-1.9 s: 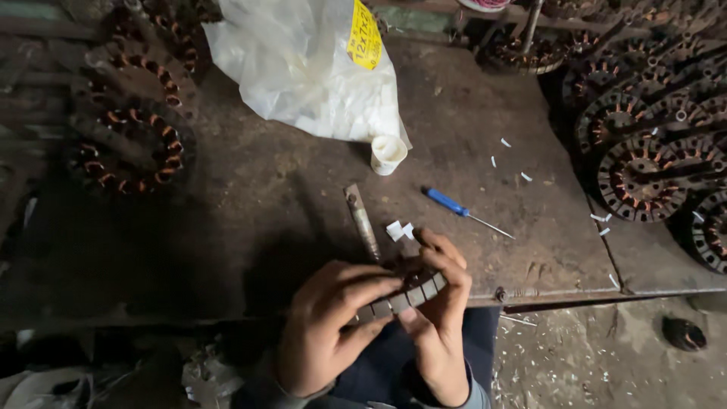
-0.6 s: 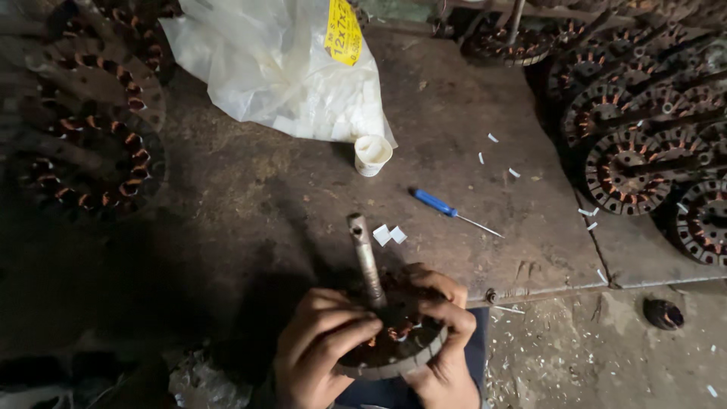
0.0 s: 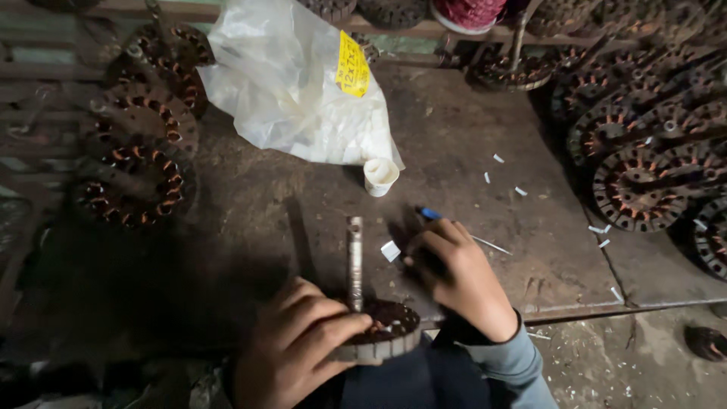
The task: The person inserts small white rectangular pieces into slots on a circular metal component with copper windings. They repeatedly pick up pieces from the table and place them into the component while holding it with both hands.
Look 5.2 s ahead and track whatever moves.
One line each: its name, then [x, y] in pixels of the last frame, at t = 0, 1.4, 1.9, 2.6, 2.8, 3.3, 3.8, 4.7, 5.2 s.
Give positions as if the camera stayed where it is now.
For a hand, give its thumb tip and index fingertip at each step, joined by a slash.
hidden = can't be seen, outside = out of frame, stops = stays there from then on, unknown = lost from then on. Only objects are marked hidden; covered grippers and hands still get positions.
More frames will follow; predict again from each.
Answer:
circular metal stator with copper windings and shaft: [363, 332] [363, 302] [372, 300] [363, 295] [370, 300] [370, 299] [377, 292] stops
small white rectangular piece: hidden [397, 321] [397, 314] [398, 301] hidden hidden hidden hidden hidden
left hand: [360, 363]/[362, 314] [371, 331]/[372, 318] [377, 328]/[383, 312] [381, 313]/[373, 278] [377, 320]/[375, 284] [392, 312]/[380, 281] [395, 312]/[383, 273] [401, 309]/[384, 282] [398, 312]/[385, 271]
right hand: [412, 265]/[416, 249] [407, 336]/[414, 325] [413, 333]/[419, 325] [420, 333]/[408, 301] [419, 354]/[408, 310] [449, 336]/[411, 310] [446, 338]/[415, 301] [448, 342]/[420, 302] [427, 338]/[419, 304]

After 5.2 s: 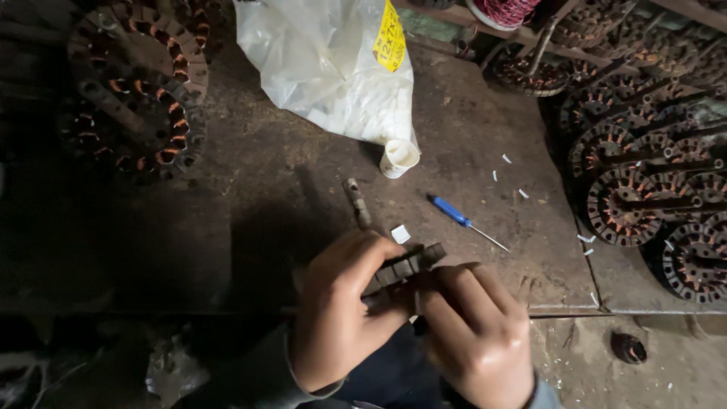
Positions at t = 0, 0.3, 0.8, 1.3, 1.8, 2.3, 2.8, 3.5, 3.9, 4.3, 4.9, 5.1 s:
circular metal stator with copper windings and shaft: [391, 274] [385, 273] [375, 305] [376, 345] [379, 318] [378, 313] [337, 265] [357, 264] [361, 261] [366, 258] [384, 275] [382, 275]
small white rectangular piece: hidden hidden hidden hidden hidden hidden hidden hidden hidden [430, 224] [417, 289] [408, 290]
left hand: [408, 296]/[403, 254] [399, 297]/[391, 255] [400, 337]/[381, 291] [398, 389]/[389, 340] [392, 345]/[387, 304] [372, 338]/[380, 299] [338, 281]/[316, 255] [366, 279]/[352, 245] [370, 275]/[356, 239] [379, 272]/[367, 236] [401, 303]/[392, 258] [397, 307]/[392, 259]
right hand: [429, 323]/[428, 290] [413, 319]/[418, 283] [417, 323]/[445, 280] [380, 374]/[412, 329] [394, 355]/[419, 284] [385, 334]/[401, 292] [408, 243]/[409, 217] [420, 237]/[430, 233] [413, 236]/[424, 228] [430, 229]/[440, 220] [429, 300]/[442, 293] [427, 308]/[436, 296]

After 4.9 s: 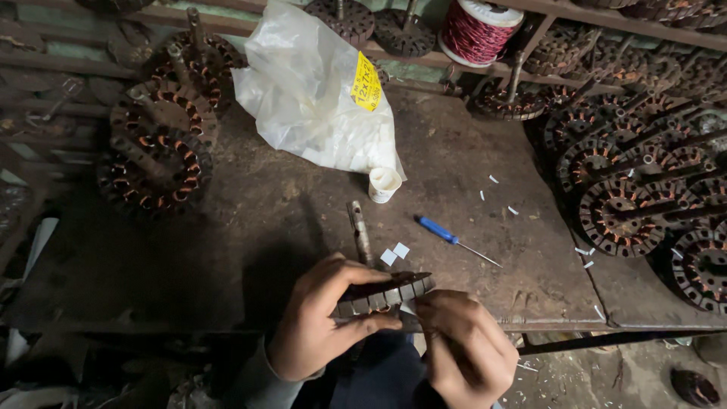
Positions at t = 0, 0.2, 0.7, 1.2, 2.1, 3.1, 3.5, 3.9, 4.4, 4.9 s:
circular metal stator with copper windings and shaft: [375, 295] [373, 295] [377, 304] [380, 308] [394, 300] [386, 347] [386, 363] [386, 363] [390, 371] [386, 334]
small white rectangular piece: [408, 308] [399, 309] [404, 326] hidden hidden hidden hidden hidden hidden hidden
left hand: [393, 322]/[381, 278] [389, 326]/[381, 279] [388, 328]/[386, 294] [388, 333]/[389, 296] [399, 319]/[407, 277] [401, 375]/[387, 332] [413, 403]/[389, 350] [409, 400]/[392, 352] [403, 401]/[396, 363] [385, 364]/[385, 319]
right hand: [421, 319]/[431, 310] [420, 327]/[424, 313] [420, 347]/[427, 328] [412, 355]/[426, 342] [426, 350]/[423, 326] [399, 365]/[414, 322] [399, 386]/[417, 345] [392, 397]/[415, 347] [405, 408]/[424, 356] [398, 347]/[418, 288]

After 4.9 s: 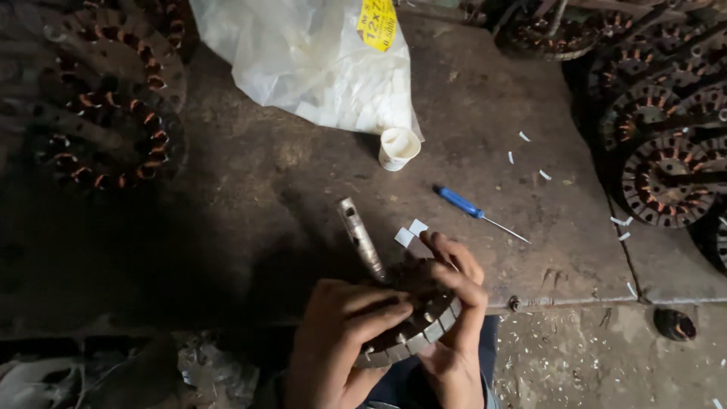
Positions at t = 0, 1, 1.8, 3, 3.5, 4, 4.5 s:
circular metal stator with copper windings and shaft: [402, 318] [396, 329] [374, 295] [398, 263] [408, 280] [420, 293] [426, 300]
small white rectangular piece: [418, 227] [418, 227] hidden [422, 274] [442, 302] [450, 327] hidden
left hand: [401, 348]/[403, 306] [409, 365]/[394, 321] [390, 316]/[353, 283] [408, 281]/[392, 252] [421, 308]/[408, 264] [424, 332]/[427, 278] [419, 341]/[432, 289]
right hand: [415, 332]/[437, 265] [405, 374]/[431, 305] [420, 235]/[418, 211] [444, 296]/[451, 275] [439, 332]/[465, 312] [463, 338]/[472, 332] [451, 349]/[469, 346]

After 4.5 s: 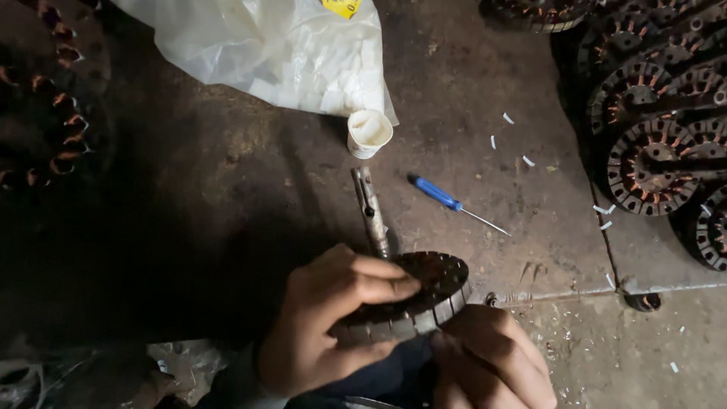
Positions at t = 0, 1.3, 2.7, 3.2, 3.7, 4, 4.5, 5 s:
circular metal stator with copper windings and shaft: [400, 298] [407, 269] [407, 272] [407, 274] [408, 278] [411, 278] stops
left hand: [392, 341]/[405, 287] [419, 291]/[427, 246] [418, 296]/[417, 257] [409, 302]/[419, 257] [410, 304]/[422, 259] [418, 303]/[425, 260] [422, 306]/[429, 258] [423, 304]/[431, 258]
right hand: [426, 348]/[445, 346] [459, 319]/[452, 295] [458, 307]/[464, 296] [439, 309]/[451, 304] [443, 320]/[454, 311] [451, 312]/[462, 313] [461, 310]/[466, 310] [454, 327]/[465, 309]

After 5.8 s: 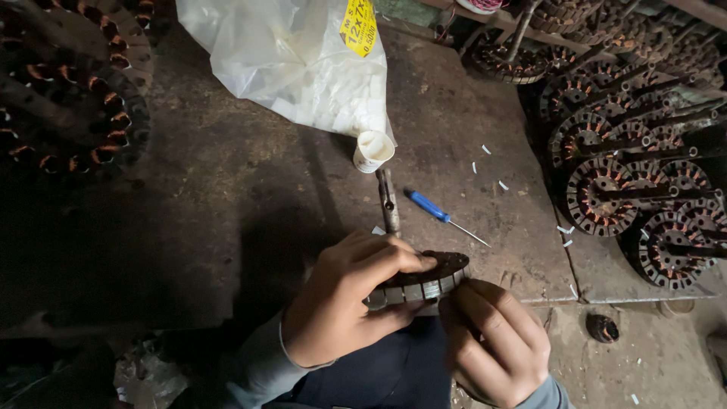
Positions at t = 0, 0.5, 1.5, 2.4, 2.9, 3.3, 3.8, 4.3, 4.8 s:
circular metal stator with copper windings and shaft: [410, 278] [399, 267] [395, 291] [385, 322] [376, 290] [376, 281] [383, 309] [393, 317] [393, 297]
left hand: [419, 306]/[426, 265] [412, 296]/[417, 250] [399, 323]/[402, 278] [396, 368]/[394, 319] [372, 321]/[388, 281] [362, 312]/[385, 275] [371, 342]/[391, 306] [396, 366]/[409, 322] [402, 260]/[406, 235]
right hand: [448, 311]/[456, 313] [429, 311]/[427, 288] [417, 327]/[451, 277] [389, 375]/[418, 306] [385, 309]/[412, 255] [384, 301]/[406, 262] [366, 351]/[422, 289] [381, 341]/[431, 305] [381, 315]/[435, 284]

